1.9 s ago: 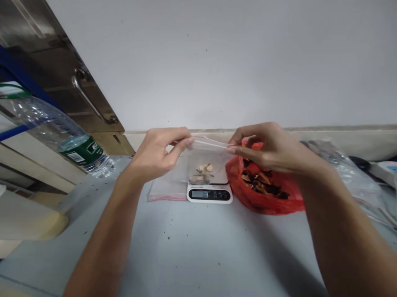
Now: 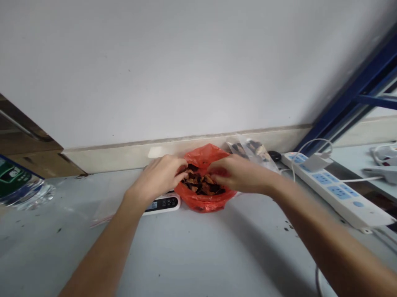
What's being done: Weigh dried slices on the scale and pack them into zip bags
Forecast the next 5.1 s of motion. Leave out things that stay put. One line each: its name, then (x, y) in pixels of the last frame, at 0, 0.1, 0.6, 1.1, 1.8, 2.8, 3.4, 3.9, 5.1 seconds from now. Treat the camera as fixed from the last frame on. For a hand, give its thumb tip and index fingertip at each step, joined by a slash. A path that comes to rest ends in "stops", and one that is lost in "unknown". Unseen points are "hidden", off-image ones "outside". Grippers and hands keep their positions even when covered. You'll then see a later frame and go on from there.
clear zip bag: hidden hidden hidden hidden (113, 210) (112, 210) (106, 181) (112, 181) (121, 179)
red plastic bag of dried slices: (205, 179) (205, 179) (200, 176) (191, 184) stops
bunch of brown dried slices: hidden hidden hidden hidden (176, 176) (134, 187) (134, 187) (134, 187) (136, 179)
left hand: (183, 172)/(182, 180) (183, 173)/(181, 179) (173, 174)/(180, 171) (160, 179)/(168, 171) (141, 189)/(149, 177) (116, 221)/(126, 203) (115, 174)/(118, 166) (133, 210)/(146, 151) (141, 196)/(144, 160)
right hand: (216, 178)/(208, 181) (212, 190)/(201, 180) (201, 181)/(193, 176) (196, 184)/(190, 186) (181, 177)/(176, 174) (159, 172)/(161, 164) (130, 178)/(126, 179) (118, 171)/(135, 174) (138, 179)/(126, 167)

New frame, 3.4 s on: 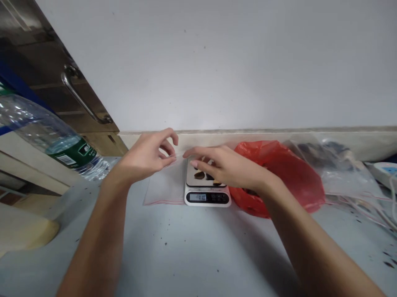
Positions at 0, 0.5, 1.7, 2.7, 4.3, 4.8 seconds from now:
clear zip bag: (172, 163) (186, 165) (185, 164) (168, 169) (165, 177) (191, 179)
bunch of brown dried slices: (207, 176) (207, 176) (201, 166) (155, 180) (152, 188) (194, 193)
left hand: (176, 158)/(176, 150) (204, 199)/(205, 138) (204, 185)/(197, 148) (182, 181)/(180, 154) (181, 187)/(186, 162) (206, 157)/(214, 153)
right hand: (192, 164)/(184, 165) (189, 156)/(200, 161) (200, 166)/(188, 153) (200, 172)/(194, 173) (199, 170)/(195, 174) (211, 156)/(221, 161)

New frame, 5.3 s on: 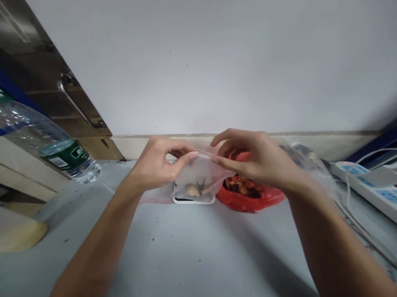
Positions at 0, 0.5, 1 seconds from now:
clear zip bag: (197, 176) (198, 172) (200, 166)
bunch of brown dried slices: (196, 189) (197, 183) (195, 177)
left hand: (197, 153)/(197, 163) (196, 149)/(194, 159) (189, 144)/(187, 155)
right hand: (210, 158)/(212, 155) (210, 155)/(214, 161) (233, 154)/(237, 160)

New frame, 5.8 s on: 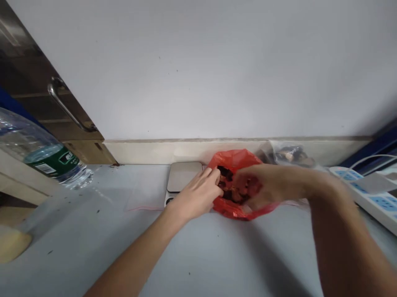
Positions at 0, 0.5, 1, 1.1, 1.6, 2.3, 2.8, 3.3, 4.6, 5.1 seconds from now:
red plastic bag of dried slices: (241, 184) (237, 177) (239, 184) (239, 183) (239, 184) (232, 185) stops
bunch of brown dried slices: hidden hidden hidden hidden hidden (239, 178) (177, 178) stops
left hand: (212, 199)/(216, 201) (209, 183)/(222, 186) (228, 216)/(224, 206) (230, 211)/(227, 200) (233, 211)/(229, 198) (171, 181)/(173, 170) (153, 203)/(159, 187) (142, 201)/(146, 203) (171, 185)/(170, 180) (172, 185)/(170, 184)
right hand: (240, 203)/(237, 194) (249, 163)/(269, 166) (229, 193)/(222, 180) (232, 192)/(222, 179) (235, 189)/(224, 184) (241, 183)/(228, 186) (187, 176)/(179, 182) (191, 168)/(189, 170) (201, 166)/(192, 165) (215, 175)/(209, 175)

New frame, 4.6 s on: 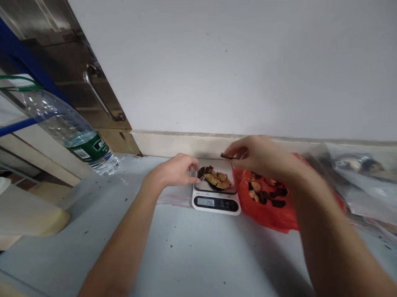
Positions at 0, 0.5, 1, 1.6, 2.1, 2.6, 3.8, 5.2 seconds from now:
clear zip bag: (175, 195) (175, 195) (175, 195) (175, 195) (173, 191) (180, 171) (178, 162) (190, 171)
small dark-edged dried slice: (201, 172) (200, 173) (199, 158) hidden hidden hidden hidden hidden
small brown dried slice: hidden hidden hidden hidden hidden hidden (213, 161) (238, 165)
left hand: (199, 181)/(196, 175) (199, 182)/(197, 180) (194, 166)/(196, 171) (190, 178)/(192, 176) (167, 194)/(176, 190) (188, 154)/(181, 147) (174, 149)/(173, 147) (195, 202)/(193, 163)
right hand: (236, 164)/(224, 162) (255, 176)/(246, 176) unknown

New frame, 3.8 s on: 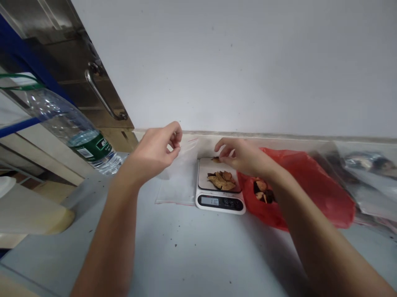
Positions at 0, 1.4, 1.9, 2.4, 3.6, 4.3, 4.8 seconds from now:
clear zip bag: (183, 161) (196, 169) (194, 172) (191, 170) (188, 173) stops
small brown dried slice: (216, 159) (243, 163) (246, 166) hidden hidden hidden hidden
left hand: (178, 147)/(177, 146) (200, 201)/(197, 162) (209, 190)/(188, 160) (201, 177)/(195, 154) (201, 185)/(202, 155) stops
right hand: (224, 160)/(213, 155) (248, 163)/(243, 162) (256, 166)/(246, 167) unknown

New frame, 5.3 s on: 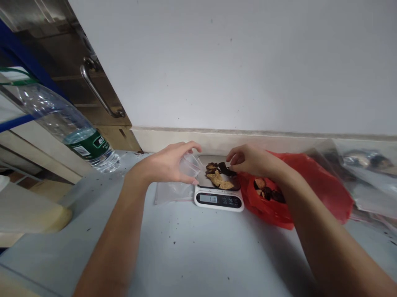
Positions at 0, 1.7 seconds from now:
left hand: (199, 183)/(200, 155) (202, 180)/(206, 141)
right hand: (235, 169)/(226, 168) (263, 164)/(261, 167)

